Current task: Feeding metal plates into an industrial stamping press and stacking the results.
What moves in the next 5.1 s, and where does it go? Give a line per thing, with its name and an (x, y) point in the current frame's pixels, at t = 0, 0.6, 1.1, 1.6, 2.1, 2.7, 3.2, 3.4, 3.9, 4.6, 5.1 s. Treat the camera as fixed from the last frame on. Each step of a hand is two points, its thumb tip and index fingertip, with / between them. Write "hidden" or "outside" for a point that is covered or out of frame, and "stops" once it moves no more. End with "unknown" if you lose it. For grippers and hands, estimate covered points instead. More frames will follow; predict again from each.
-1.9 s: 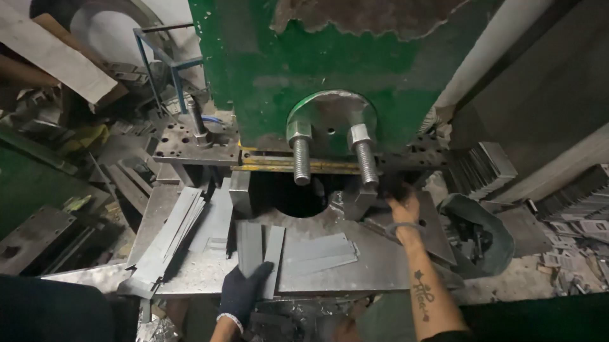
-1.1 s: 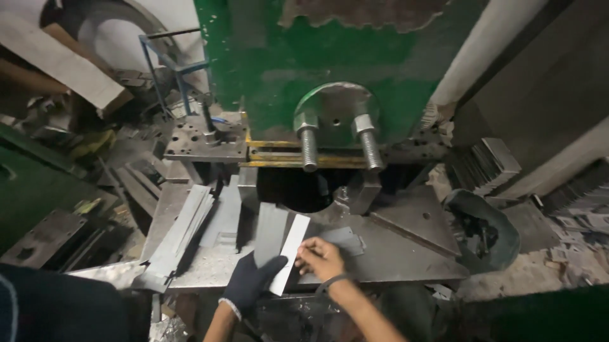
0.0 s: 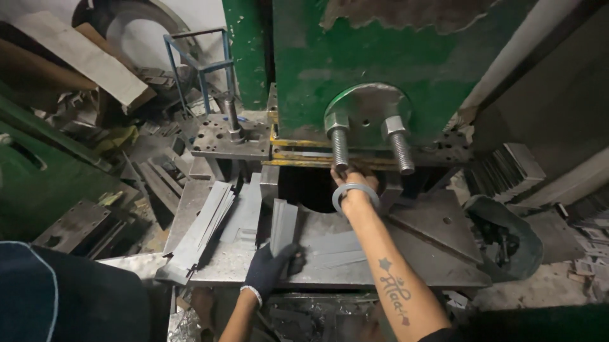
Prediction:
grey metal plate: (328, 156) (330, 156) (336, 199) (343, 244) (344, 241) hidden hidden hidden hidden hidden hidden
grey metal plate: hidden hidden hidden hidden (296, 245) (330, 223) (330, 155) (328, 155) (332, 159) (333, 157) (342, 192)
left hand: (292, 249)/(295, 253) (294, 249)/(299, 255) (293, 247)/(298, 253) (282, 244)/(293, 253) (291, 256)/(288, 258) (283, 246)/(286, 253) (283, 245)/(286, 251) (283, 246)/(285, 254) (282, 246)/(287, 252) (280, 241)/(288, 249) (277, 243)/(285, 252)
right hand: (348, 171)/(353, 164) (350, 167)/(354, 162) (350, 162)/(351, 161) (356, 250)/(352, 250) (313, 256)/(314, 251) (334, 232)/(339, 228) (338, 167)/(352, 164) (350, 171)/(349, 161) (347, 163)/(349, 162) (350, 163)/(349, 161) (349, 201)/(346, 200)

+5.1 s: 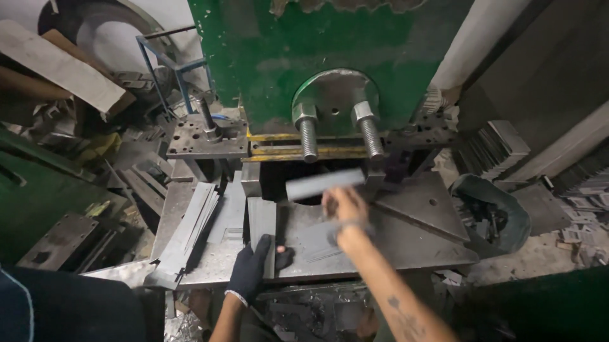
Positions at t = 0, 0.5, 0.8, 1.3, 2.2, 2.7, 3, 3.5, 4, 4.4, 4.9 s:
grey metal plate: (325, 183) (330, 232) hidden hidden hidden hidden hidden hidden hidden hidden hidden
grey metal plate: hidden hidden (283, 246) (321, 165) (316, 149) (322, 180) (326, 200) (331, 226) hidden hidden hidden
grey metal plate: hidden hidden hidden hidden hidden hidden hidden (287, 242) (320, 151) (301, 147) (300, 146)
left hand: (265, 240)/(275, 248) (269, 245)/(275, 245) (275, 252)/(275, 252) (265, 239)/(275, 246) (261, 237)/(275, 247) (261, 236)/(276, 247) (263, 239)/(272, 247) (276, 249)/(273, 249) (265, 238)/(273, 242) stops
right hand: (334, 192)/(330, 190) (310, 244)/(309, 246) (293, 247)/(293, 244) (332, 174)/(333, 171) (331, 154)/(336, 154) (331, 151)/(337, 147) (335, 207)/(333, 208) (293, 244)/(295, 239) (332, 164)/(335, 162) (332, 158)/(340, 149) (330, 150)/(334, 151)

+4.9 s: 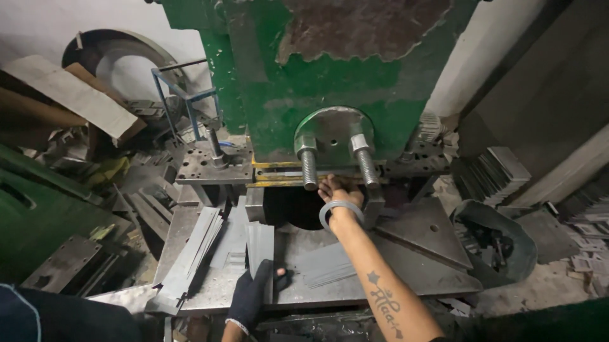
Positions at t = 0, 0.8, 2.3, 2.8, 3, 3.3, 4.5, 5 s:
grey metal plate: (303, 174) (321, 191) hidden hidden hidden hidden hidden hidden
grey metal plate: hidden hidden (289, 277) (290, 276) (290, 276) (292, 274) (315, 176) (317, 176)
left hand: (265, 264)/(277, 273) (255, 263)/(271, 268) (280, 279)/(274, 279) (280, 278)/(275, 278) (280, 277)/(275, 279) (278, 275)/(274, 277) stops
right hand: (331, 178)/(335, 178) (333, 195)/(333, 195) (296, 276)/(298, 272) (295, 276)/(297, 274) (296, 276)/(298, 275) (297, 275)/(298, 273) (323, 177)/(330, 176) (328, 177)/(333, 177)

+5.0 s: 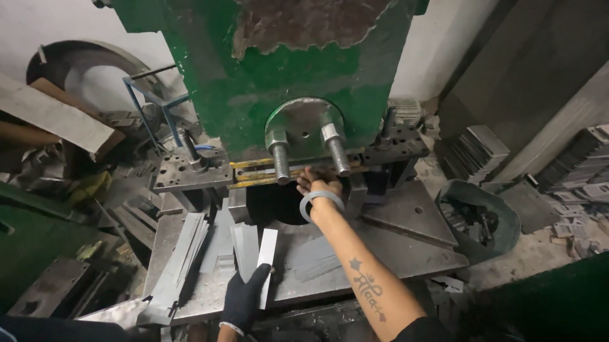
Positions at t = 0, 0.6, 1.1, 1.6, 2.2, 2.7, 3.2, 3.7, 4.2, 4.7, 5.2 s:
grey metal plate: (297, 171) (296, 173) (303, 198) (311, 226) (321, 245) hidden hidden hidden hidden hidden hidden
grey metal plate: (266, 265) (266, 266) (264, 265) (264, 265) (279, 272) (292, 227) (295, 170) (295, 170) (294, 171) (299, 172) (318, 250)
left hand: (265, 270)/(264, 275) (262, 271)/(265, 275) (262, 269)/(263, 274) (257, 265)/(263, 273) (268, 274)/(265, 275) (251, 263)/(260, 273) (255, 264)/(263, 269) (253, 265)/(262, 267) (251, 264)/(261, 267) (240, 262)/(259, 266) (258, 268)/(260, 275)
right hand: (308, 171)/(313, 170) (310, 171)/(311, 172) (312, 177)/(310, 173) (320, 228)/(318, 230) (283, 271)/(281, 266) (301, 230)/(304, 227) (303, 169)/(309, 169) (310, 171)/(313, 172) (316, 173)/(318, 171) (315, 181)/(311, 174) (322, 255)/(322, 257)

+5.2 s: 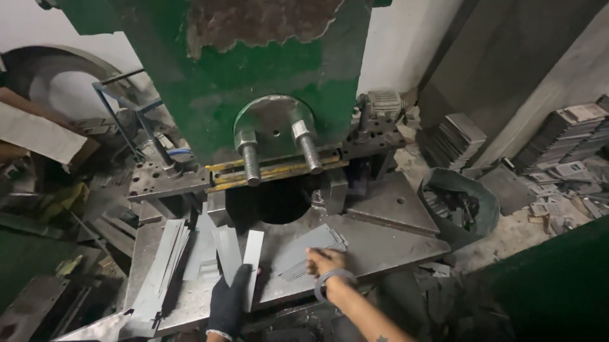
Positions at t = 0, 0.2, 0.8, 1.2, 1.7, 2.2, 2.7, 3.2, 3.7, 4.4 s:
stack of grey metal plates: (308, 253) (308, 253) (308, 253) (308, 253) (308, 253) (308, 253) (308, 253) (308, 253) (296, 259) (298, 262)
grey metal plate: (251, 268) (258, 270) (282, 217) (277, 168) (278, 169) (277, 172) (288, 210) (300, 249) hidden hidden
left hand: (244, 269)/(248, 276) (251, 274)/(251, 277) (233, 264)/(250, 272) (233, 265)/(248, 267) (234, 265)/(249, 267) (233, 265)/(247, 267) (226, 267)/(247, 268) (226, 265)/(246, 266) (229, 265)/(248, 264) (226, 267)/(244, 269)
right hand: (308, 251)/(309, 254) (274, 267)/(276, 263) (290, 224)/(295, 220) (291, 168)/(291, 168) (293, 173)/(295, 168) (292, 173)/(294, 172) (290, 171)/(289, 170) (309, 252)/(308, 251) (288, 279)/(285, 240) (308, 278)/(294, 249)

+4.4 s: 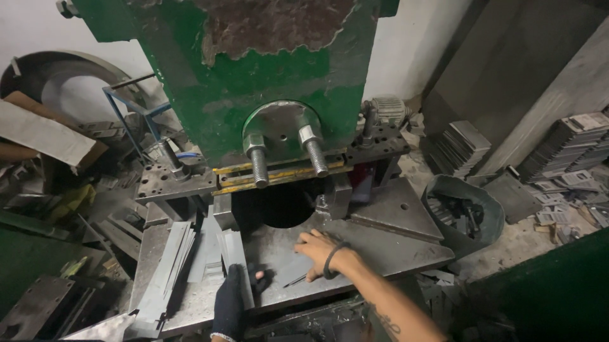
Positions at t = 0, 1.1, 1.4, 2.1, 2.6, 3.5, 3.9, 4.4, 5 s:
right hand: (312, 282)/(298, 252) (313, 281)/(298, 251) (314, 279)/(299, 250) (316, 276)/(304, 252) (315, 276)/(301, 249) (318, 275)/(304, 250) (317, 275)/(302, 255) (315, 272)/(304, 255) (328, 264)/(312, 253)

